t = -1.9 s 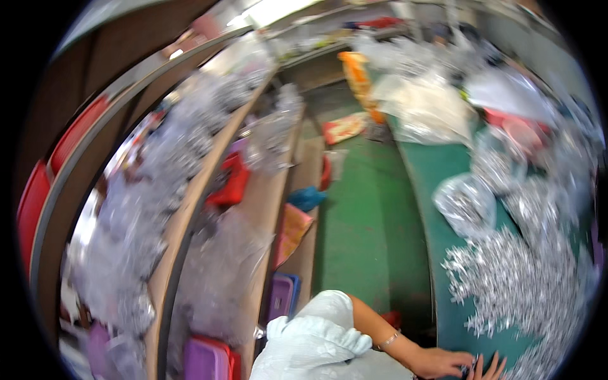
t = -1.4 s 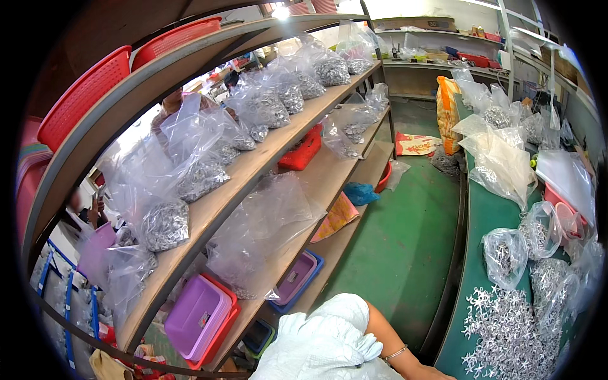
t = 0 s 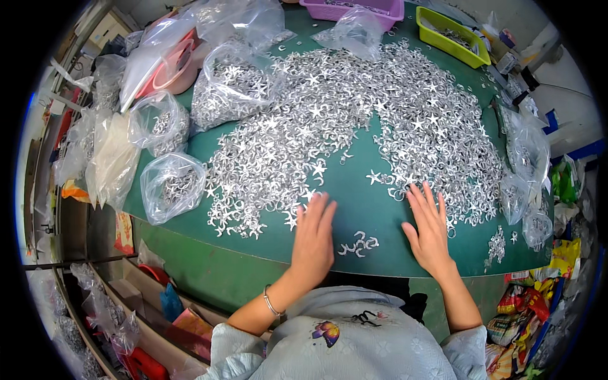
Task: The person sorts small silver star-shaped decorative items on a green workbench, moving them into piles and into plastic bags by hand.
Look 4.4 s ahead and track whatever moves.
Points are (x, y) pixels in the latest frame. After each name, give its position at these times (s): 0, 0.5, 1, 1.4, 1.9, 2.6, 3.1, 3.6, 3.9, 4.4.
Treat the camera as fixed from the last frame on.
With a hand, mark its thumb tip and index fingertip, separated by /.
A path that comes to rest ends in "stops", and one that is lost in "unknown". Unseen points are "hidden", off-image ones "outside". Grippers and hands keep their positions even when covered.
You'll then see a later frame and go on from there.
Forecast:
left hand: (324, 231)/(334, 204) (341, 240)/(357, 213) (359, 228)/(387, 200) (367, 246)/(395, 224) (368, 236)/(392, 214) (370, 233)/(396, 209) (372, 231)/(396, 210) (343, 223)/(364, 198) (341, 218)/(356, 188) (349, 225)/(373, 198)
right hand: (399, 229)/(403, 200) (393, 242)/(397, 216) (395, 245)/(398, 218) (403, 245)/(403, 228) (408, 227)/(411, 203) (405, 229)/(417, 201) (392, 250)/(398, 220) (415, 230)/(425, 206) (403, 247)/(414, 216) (382, 252)/(394, 212)

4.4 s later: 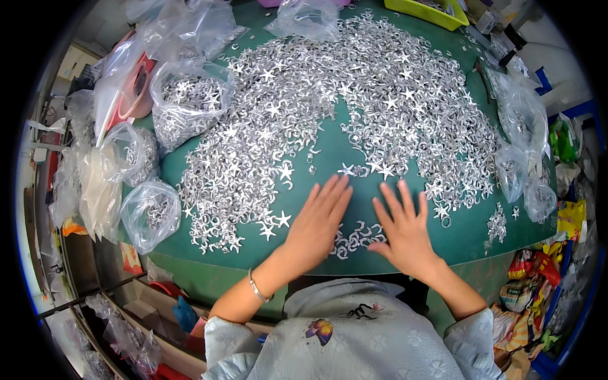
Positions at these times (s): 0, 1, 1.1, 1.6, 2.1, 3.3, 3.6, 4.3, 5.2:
left hand: (330, 226)/(351, 194) (320, 192)/(328, 157) (340, 216)/(348, 183) (305, 243)/(307, 218) (250, 229)/(259, 205) (298, 216)/(295, 182) (308, 237)/(322, 204) (312, 226)/(328, 196) (328, 259)/(353, 234)
right hand: (370, 249)/(377, 205) (368, 241)/(360, 209) (368, 218)/(358, 182) (320, 205)/(303, 175) (349, 179)/(333, 155) (329, 203)/(316, 175) (340, 223)/(325, 194) (344, 194)/(331, 169) (382, 207)/(378, 188)

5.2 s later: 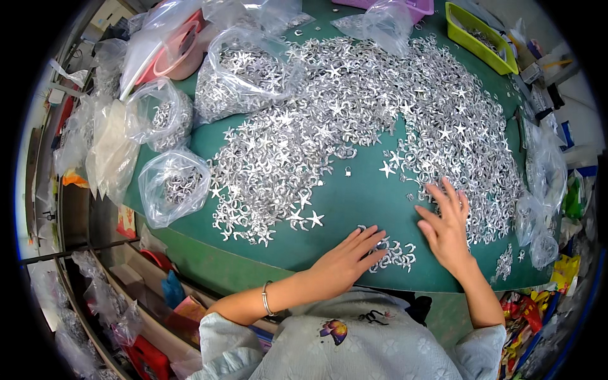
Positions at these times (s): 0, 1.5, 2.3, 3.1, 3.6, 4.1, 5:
bunch of silver crescent charms: (393, 255) (383, 252) (382, 251) (389, 249) stops
left hand: (354, 266)/(386, 247) (341, 228)/(360, 204) (348, 242)/(367, 222) (330, 179)/(341, 166) (355, 194)/(374, 161) (363, 244)/(395, 221) (356, 267)/(367, 248)
right hand: (415, 227)/(416, 209) (383, 197)/(376, 179) (394, 226)/(386, 201) (395, 236)/(391, 207) (411, 211)/(406, 182) (421, 232)/(422, 207) (400, 267)/(400, 239)

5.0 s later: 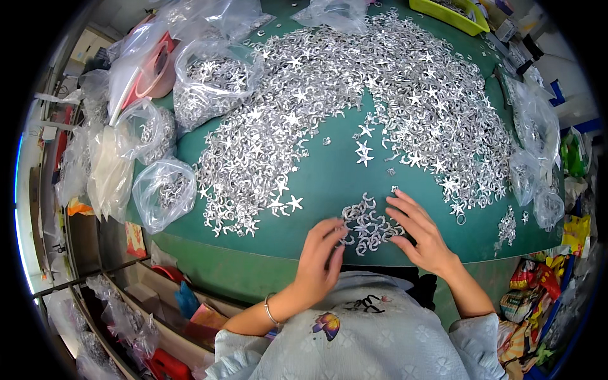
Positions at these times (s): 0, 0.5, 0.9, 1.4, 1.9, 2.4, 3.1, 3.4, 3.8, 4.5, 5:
bunch of silver crescent charms: (369, 226) (361, 227) (369, 225) (361, 224) (354, 235) (358, 236) (350, 264) (359, 264) (294, 279) (147, 131) (147, 131)
silver star charm: hidden hidden (408, 197) (436, 186) stops
left hand: (343, 248)/(349, 226) (345, 225)/(350, 212) (342, 265)/(346, 255) (345, 238)/(377, 250) (339, 233)/(387, 250) (353, 234)/(386, 238) (342, 239)/(369, 242) (356, 243)/(376, 249) (287, 266)/(300, 262) (110, 127)/(118, 119) (267, 223)/(242, 204)
right hand: (390, 243)/(384, 213) (372, 227)/(371, 221) (418, 201)/(421, 198) (374, 256)/(376, 217) (362, 256)/(355, 216) (373, 289)/(366, 259) (351, 285)/(331, 259) (360, 301)/(349, 284) (384, 248)/(377, 243) (377, 240)/(371, 234) (275, 207)/(256, 189)

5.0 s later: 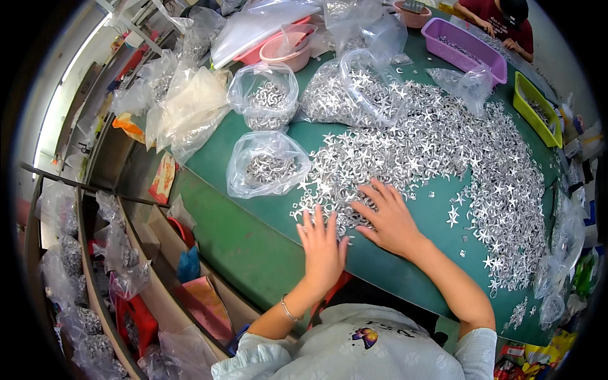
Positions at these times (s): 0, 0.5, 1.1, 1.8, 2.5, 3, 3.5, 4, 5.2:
left hand: (344, 238)/(334, 212) (418, 264)/(432, 240) (415, 280)/(441, 263) (387, 248)/(403, 232) (389, 285)/(411, 273) (398, 267)/(405, 259) (389, 246)/(390, 241) (397, 267)/(409, 254) (408, 241)/(424, 219)
right hand: (361, 227)/(355, 205) (448, 221)/(448, 205) (459, 241)/(455, 228) (422, 285)/(425, 265) (441, 293)/(450, 276) (430, 297)/(442, 274) (431, 283)/(442, 261) (439, 287)/(449, 266) (447, 272)/(452, 252)

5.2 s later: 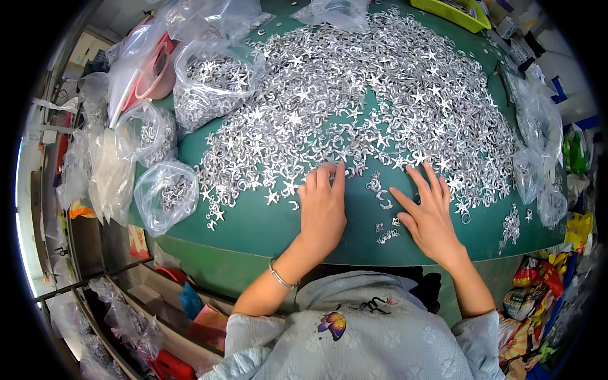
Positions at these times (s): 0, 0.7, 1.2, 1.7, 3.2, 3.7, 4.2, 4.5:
left hand: (335, 200)/(342, 169) (326, 211)/(336, 177) (335, 206)/(358, 173) (338, 191)/(342, 163) (333, 199)/(352, 173) (360, 212)/(372, 193) (343, 220)/(366, 193) (334, 222)/(354, 191)
right hand: (399, 214)/(393, 190) (400, 234)/(391, 206) (420, 207)/(396, 185) (384, 230)/(375, 200) (410, 198)/(405, 177) (413, 199)/(385, 185) (428, 210)/(403, 189) (426, 211)/(401, 193)

